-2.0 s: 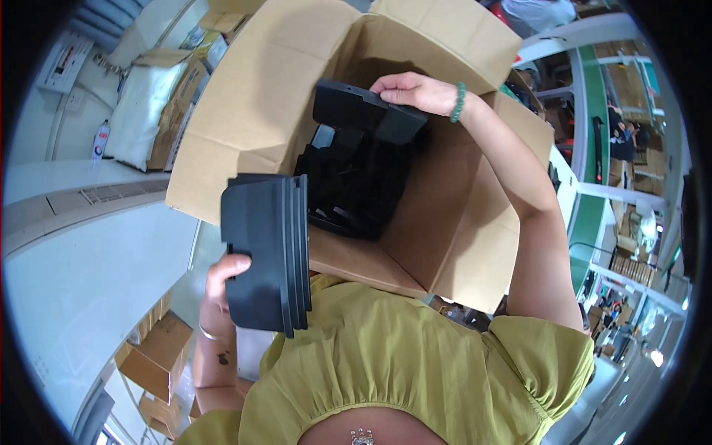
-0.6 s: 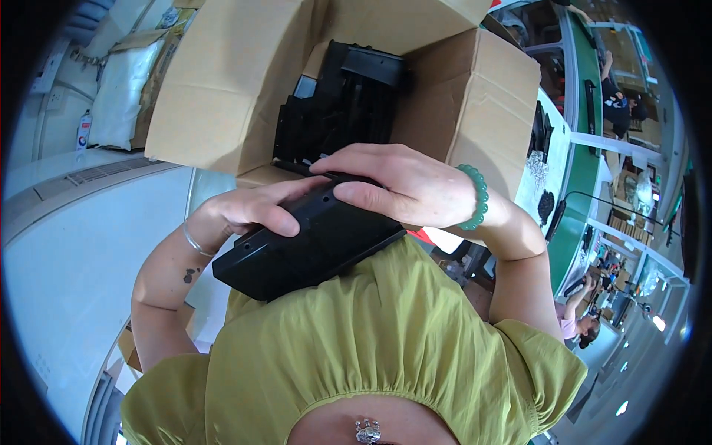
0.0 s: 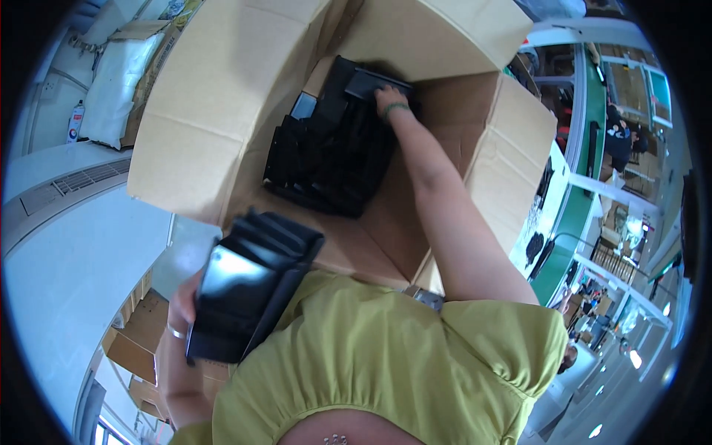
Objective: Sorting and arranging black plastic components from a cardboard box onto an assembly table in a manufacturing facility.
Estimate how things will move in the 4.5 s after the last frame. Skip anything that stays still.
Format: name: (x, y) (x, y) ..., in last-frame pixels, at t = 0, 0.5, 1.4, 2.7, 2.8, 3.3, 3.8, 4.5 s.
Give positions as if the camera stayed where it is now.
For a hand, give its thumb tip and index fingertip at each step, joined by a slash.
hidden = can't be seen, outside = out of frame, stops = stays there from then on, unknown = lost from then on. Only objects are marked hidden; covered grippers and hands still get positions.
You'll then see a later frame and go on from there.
stack of black plastic panels: (263, 287) (269, 250) (281, 276) (308, 250) (319, 254) (380, 319) (435, 322) (491, 334)
black plastic panel: (239, 295) (241, 253) hidden hidden hidden hidden hidden hidden
black plastic panel: (376, 88) (367, 74) (274, 273) (298, 243) (315, 250) hidden hidden hidden
black plastic panel: hidden hidden hidden (477, 159) (491, 218) (395, 325) (430, 322) (486, 342)
left hand: (188, 319)/(221, 266) (194, 249)/(242, 225) (239, 204)/(292, 211) (275, 200)/(308, 201) (306, 203)/(334, 212) (390, 245)/(399, 258) (471, 286)/(459, 291) (509, 328)/(475, 299)
right hand: (384, 100)/(381, 94) (396, 70)/(380, 57) (357, 275)/(331, 263) (500, 159)/(489, 77) (512, 243)/(510, 133) (420, 319)/(414, 285) (506, 342)/(519, 291) (493, 354)/(506, 317)

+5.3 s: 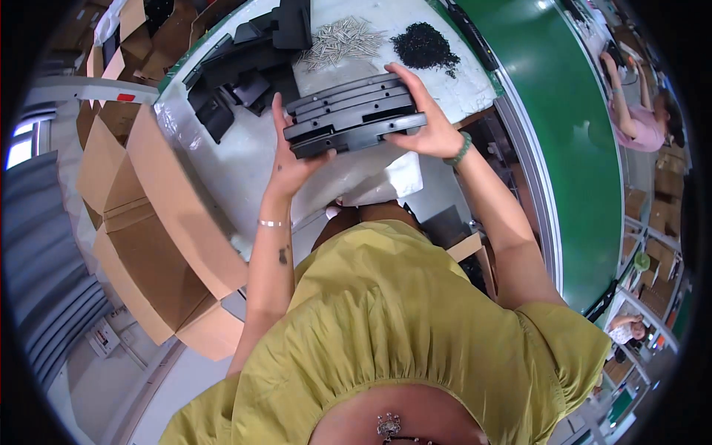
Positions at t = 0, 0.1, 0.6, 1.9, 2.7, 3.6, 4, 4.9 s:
stack of black plastic panels: (353, 111) (355, 108) (356, 109) outside outside outside outside outside
black plastic panel: hidden hidden hidden hidden hidden hidden (286, 31) (414, 39)
left hand: (335, 165)/(278, 104) (340, 148)/(295, 92) (351, 145)/(310, 98) outside outside outside (244, 11)/(237, 11) (294, 28)/(263, 14)
right hand: (391, 145)/(391, 73) (385, 132)/(381, 73) (384, 123)/(389, 54) outside outside outside outside (439, 67)/(449, 23)

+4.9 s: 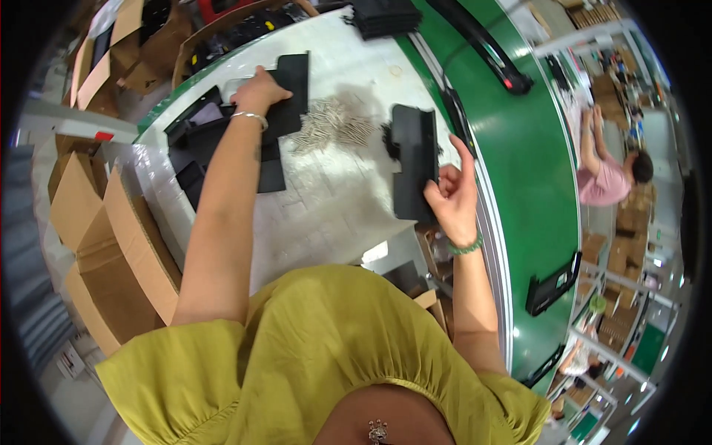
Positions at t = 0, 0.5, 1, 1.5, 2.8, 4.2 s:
black plastic panel: (415, 162) (395, 149) (374, 202) (345, 225) (339, 226) (345, 229)
black plastic panel: (285, 98) (316, 146) (293, 211) (278, 198) (329, 224) hidden
black plastic panel: hidden hidden hidden hidden (236, 161) (331, 228)
left hand: (288, 92)/(259, 66) (304, 127)/(306, 108) (293, 195)/(290, 164) (272, 186)/(259, 154) (270, 192)/(243, 172) (307, 210)/(302, 204)
right hand: (430, 184)/(449, 137) (405, 182)/(416, 152) (415, 199)/(412, 184) (357, 239)/(361, 235) (352, 216)/(351, 203) (340, 219)/(348, 195)

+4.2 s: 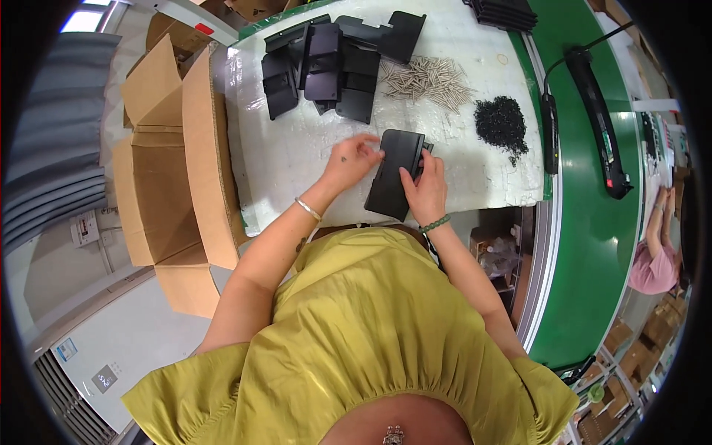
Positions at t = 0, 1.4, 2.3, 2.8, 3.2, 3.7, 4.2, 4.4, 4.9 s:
black plastic panel: (322, 62) (381, 147) (373, 237) (352, 240) (344, 229) (320, 240) (344, 170) (374, 160) (385, 165)
black plastic panel: (392, 37) (392, 37) (392, 37) (393, 36) (358, 30) (383, 179) (390, 185) (406, 176) hidden
left hand: (377, 149)/(374, 142) (342, 142)/(391, 150) (357, 254)/(359, 240) (338, 262)/(349, 238) (334, 253)/(342, 231) (314, 261)/(318, 239) (348, 186)/(345, 176) (377, 177)/(371, 164) (383, 179)/(364, 156)
right hand: (406, 170)/(423, 149) (395, 122)/(387, 116) (383, 109)/(382, 107) (417, 31)/(416, 29) (379, 36)/(367, 26) (392, 160)/(374, 158) (406, 158)/(388, 154) (430, 146)/(418, 138) (408, 184)/(420, 160)

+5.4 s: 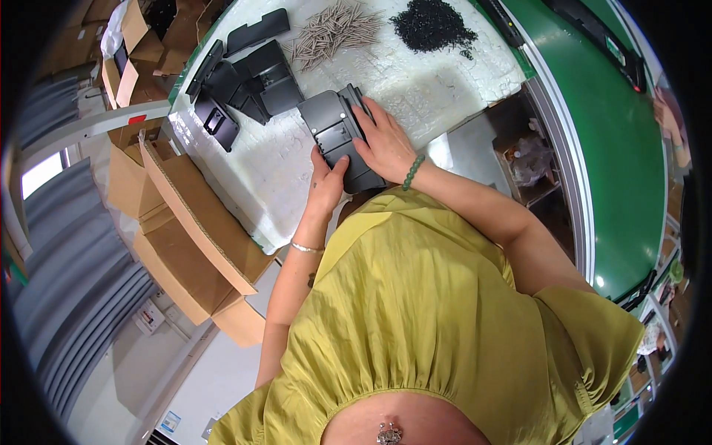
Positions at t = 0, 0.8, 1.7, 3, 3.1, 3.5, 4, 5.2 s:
black plastic panel: (339, 139) (344, 125) (352, 124) (350, 148) (348, 145) (356, 141) (358, 147) outside
left hand: (344, 153)/(322, 140) (367, 156)/(342, 104) (379, 138)/(346, 105) (343, 150)/(331, 146) (338, 145)/(330, 142) (342, 141)/(335, 132) (353, 154)/(343, 136) (346, 114)/(330, 90)
right hand: (359, 141)/(362, 106) (369, 143)/(362, 88) (360, 154)/(373, 91) (363, 142)/(378, 134) (359, 135)/(373, 128) (366, 134)/(373, 119) (381, 150)/(383, 130) outside

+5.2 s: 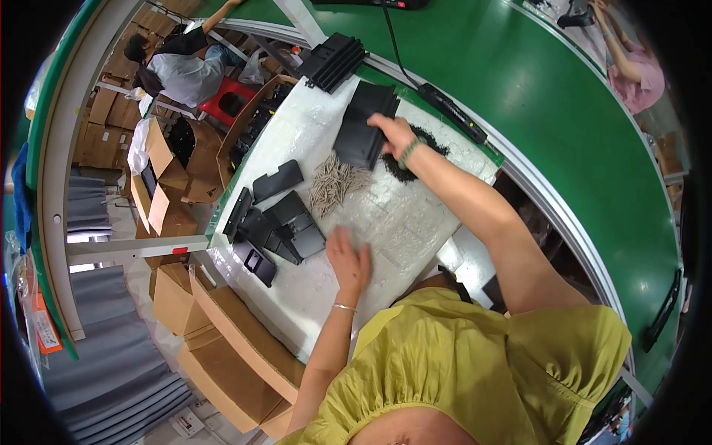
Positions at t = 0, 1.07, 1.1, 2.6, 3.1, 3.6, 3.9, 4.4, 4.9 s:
black plastic panel: (365, 125) (358, 81) stops
black plastic panel: (298, 225) (298, 225) (298, 225) (376, 256) (380, 249) hidden hidden hidden hidden
black plastic panel: hidden hidden hidden (334, 273) (369, 252) (368, 259) stops
black plastic panel: hidden (277, 226) (277, 226) (277, 226) (277, 226) (282, 224) (285, 226) (294, 239) (330, 252)
black plastic panel: hidden hidden hidden hidden hidden hidden hidden (296, 228) (282, 245)
left hand: (362, 247)/(346, 229) (326, 245)/(310, 237) (306, 239)/(290, 234) (327, 267)/(319, 251) (380, 250)/(346, 243) (289, 233)/(264, 245) (288, 238)/(269, 243) (307, 253)/(297, 254) (319, 261)/(312, 243)
right hand: (367, 120)/(371, 126) (326, 169)/(332, 167) (322, 192)/(328, 184) (362, 229)/(353, 225) (398, 243)/(389, 234) (351, 228)/(344, 218) (298, 215)/(294, 209) (278, 218)/(282, 218) (317, 237)/(297, 238)

